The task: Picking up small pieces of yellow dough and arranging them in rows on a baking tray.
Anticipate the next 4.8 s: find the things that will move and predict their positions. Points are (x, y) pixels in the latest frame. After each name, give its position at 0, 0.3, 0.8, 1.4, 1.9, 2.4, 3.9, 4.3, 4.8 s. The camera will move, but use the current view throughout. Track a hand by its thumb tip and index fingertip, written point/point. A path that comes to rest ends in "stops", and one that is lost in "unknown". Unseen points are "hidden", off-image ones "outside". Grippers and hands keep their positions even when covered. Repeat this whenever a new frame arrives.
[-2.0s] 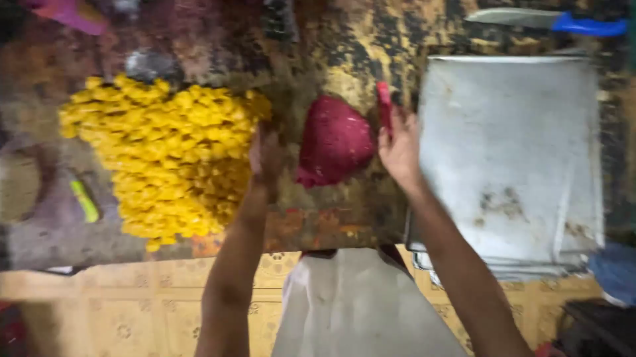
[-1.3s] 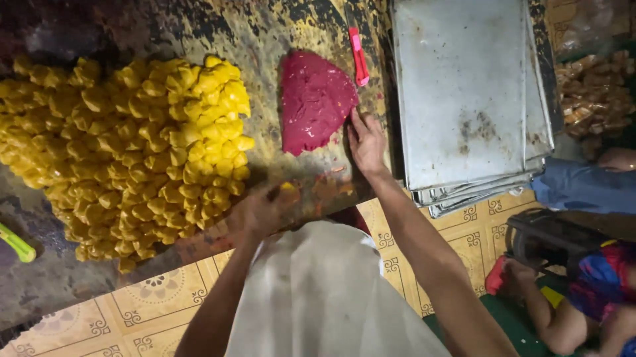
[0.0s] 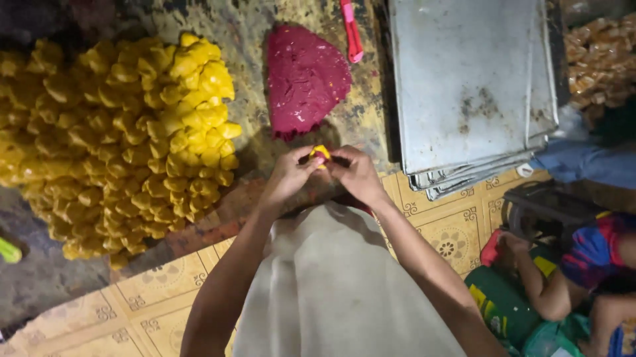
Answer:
yellow dough piece: (319, 156) (329, 158) (350, 167) (351, 165) (424, 31) outside stops
yellow dough piece: hidden hidden hidden hidden hidden hidden (313, 142) (318, 156) (326, 150)
left hand: (322, 158)/(317, 146) (345, 183)/(342, 158) (350, 167)/(355, 157) (330, 157)/(328, 132) (332, 163)/(330, 140) (293, 157)/(293, 162) (320, 142)/(312, 142) (326, 157)/(320, 147) (329, 156)/(326, 141)
right hand: (326, 169)/(326, 156) (331, 175)/(325, 167) (354, 162)/(355, 166) (358, 160)/(355, 158) (420, 39)/(420, 35) (431, 19)/outside (320, 161)/(310, 138) (320, 159)/(318, 148) (333, 150)/(331, 145)

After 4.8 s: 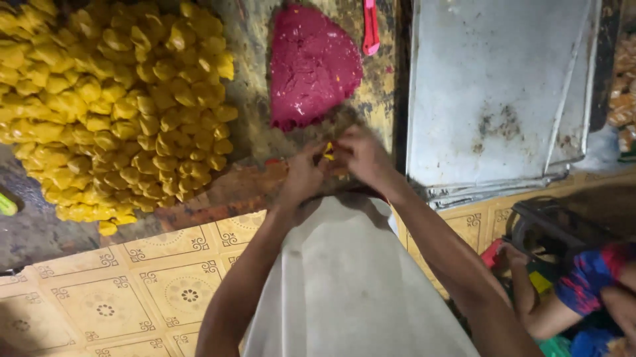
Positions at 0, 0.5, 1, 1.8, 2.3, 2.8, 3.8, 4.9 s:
yellow dough piece: (328, 151) (338, 149) (349, 148) (454, 17) stops
yellow dough piece: hidden hidden hidden hidden hidden (305, 169) (322, 156) (335, 149)
left hand: (330, 157)/(329, 140) (337, 183)/(347, 153) (313, 152)/(319, 132) (242, 90)/(246, 78) (188, 49)/(179, 44) (310, 178)/(304, 165) (324, 158)/(323, 145) (337, 173)/(337, 148)
right hand: (334, 153)/(333, 148) (341, 160)/(340, 155) (350, 153)/(351, 142) (475, 59)/(471, 50) (361, 128)/(360, 122) (347, 98)/(346, 85) (327, 160)/(322, 150) (338, 157)/(338, 150)

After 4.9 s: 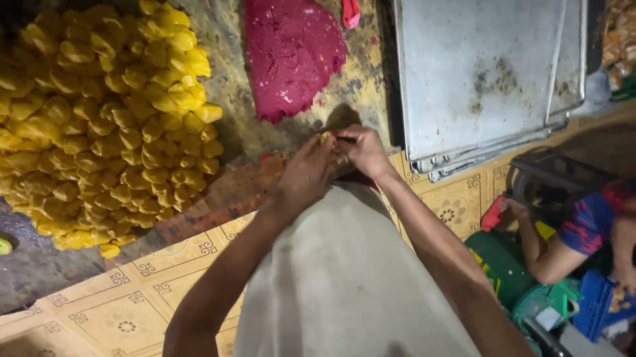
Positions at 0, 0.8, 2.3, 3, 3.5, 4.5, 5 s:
yellow dough piece: (327, 138) hidden outside stops
yellow dough piece: hidden hidden (310, 138) (314, 142) (328, 134) (356, 119) outside
left hand: (332, 162)/(329, 137) (315, 150)/(315, 131) (315, 137)/(308, 131) (321, 144)/(313, 129) (325, 140)/(327, 129) (309, 143)/(310, 124) (307, 138)/(305, 126)

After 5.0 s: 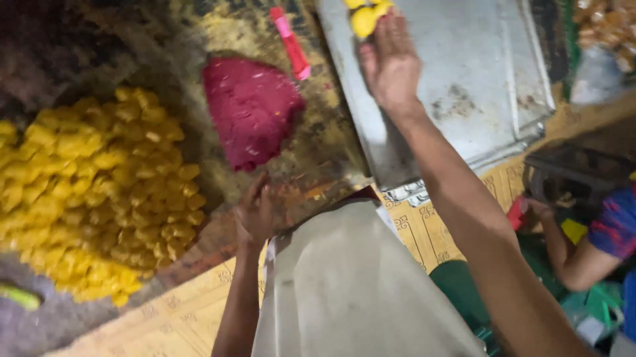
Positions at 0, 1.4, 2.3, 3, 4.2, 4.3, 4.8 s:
yellow dough piece: (381, 11) (386, 25) stops
yellow dough piece: hidden (284, 187) (282, 181) (303, 181) hidden hidden outside
left hand: (265, 187)/(264, 174) (284, 194)/(278, 184) (277, 191)/(272, 177) (295, 184)/(295, 172) (288, 198)/(282, 171) (293, 199)/(281, 171) (148, 106)/(139, 85)
right hand: (367, 44)/(383, 18) (290, 159)/(293, 159) (277, 203)/(271, 192) (300, 189)/(301, 184) (393, 1)/(395, 8) (383, 11)/(384, 7) (327, 148)/(322, 152)

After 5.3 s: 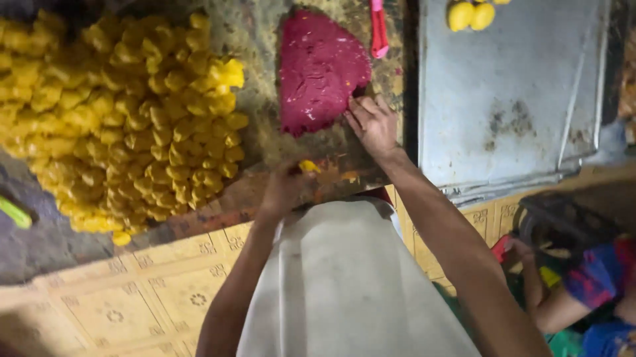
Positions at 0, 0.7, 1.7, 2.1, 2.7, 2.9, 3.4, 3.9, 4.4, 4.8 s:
yellow dough piece: (309, 167) (332, 145) (336, 162) (358, 153) (395, 137) (459, 79) (491, 22) (499, 23) stops
metal baking tray: (495, 84) (495, 84) (495, 84) (495, 84) (495, 84) (495, 84) (495, 84) (516, 73) (506, 73) (484, 79)
left hand: (316, 170)/(307, 155) (340, 146)/(331, 140) (353, 168)/(355, 157) (381, 196)/(380, 175) (366, 166)/(371, 159) (391, 161)/(395, 144) (443, 132)/(434, 122) (463, 139)/(444, 135) (456, 136)/(436, 131) (370, 34)/outside
right hand: (345, 109)/(347, 100) (354, 158)/(345, 150) (364, 168)/(369, 174) (369, 176)/(362, 162) (420, 153)/(425, 136) (495, 88)/(498, 75) (574, 34)/(556, 25) (626, 58)/(613, 66) (614, 71)/(607, 71) (601, 81)/(599, 75)

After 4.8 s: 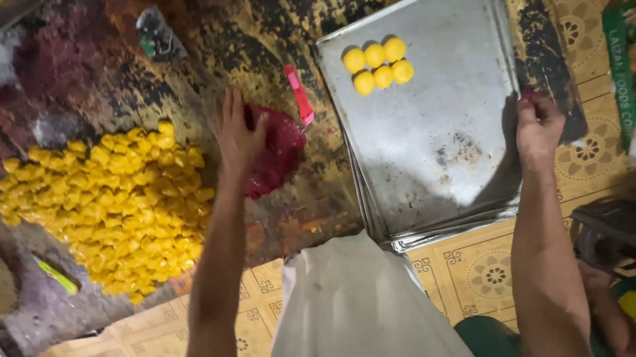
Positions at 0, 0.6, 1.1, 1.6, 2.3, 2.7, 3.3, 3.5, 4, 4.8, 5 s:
magenta dough lump: (266, 149) (262, 157) (260, 150) (266, 170) (249, 193) (240, 183) (249, 185) (245, 184) (239, 184) (231, 170) (229, 171)
worn metal dough scraper: (159, 36) (159, 36) (159, 36) (159, 36) (159, 36) (145, 41) (265, 106) (317, 186) (293, 197) (334, 180) (327, 154)
left hand: (267, 118)/(243, 93) (251, 161)/(220, 138) (237, 149)/(215, 135) (249, 172)/(234, 154) (222, 208)/(202, 189) (204, 204)/(186, 193) (226, 201)/(200, 189) (228, 200)/(199, 183) (245, 221)/(198, 202) (233, 205)/(193, 186) (215, 202)/(176, 186)
right hand: (527, 102)/(525, 95) (275, 151)/(275, 121) (256, 150)/(257, 116) (244, 195)/(262, 170) (242, 201)/(250, 175) (125, 78)/(119, 33) (264, 109)/(261, 91) (304, 200)/(315, 182) (279, 201)/(293, 190) (320, 183)/(339, 182) (316, 159)/(325, 162)

